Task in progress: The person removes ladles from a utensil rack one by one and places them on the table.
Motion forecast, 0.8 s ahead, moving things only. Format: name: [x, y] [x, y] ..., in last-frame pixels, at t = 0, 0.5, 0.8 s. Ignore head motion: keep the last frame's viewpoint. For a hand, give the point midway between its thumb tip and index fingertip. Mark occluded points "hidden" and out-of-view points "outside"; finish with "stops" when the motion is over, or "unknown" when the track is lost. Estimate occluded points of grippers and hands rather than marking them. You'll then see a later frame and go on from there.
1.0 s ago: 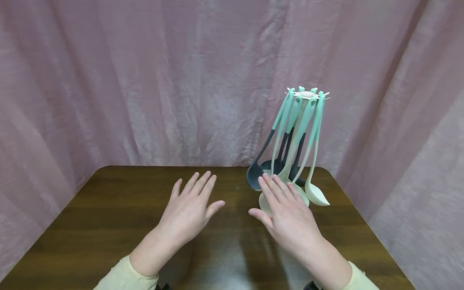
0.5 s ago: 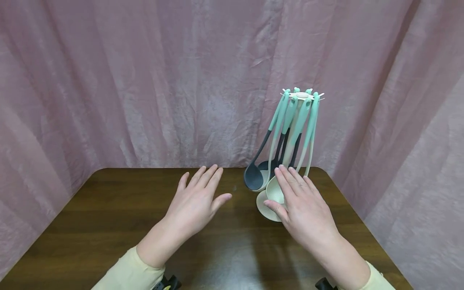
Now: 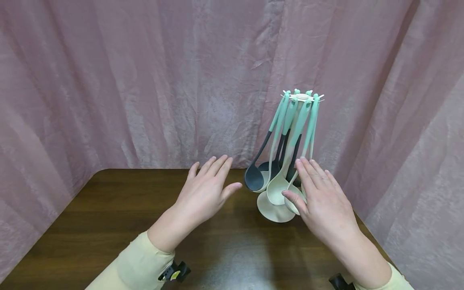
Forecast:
left hand: [233, 172] [244, 160] [250, 154]
right hand: [287, 176] [304, 161] [310, 154]

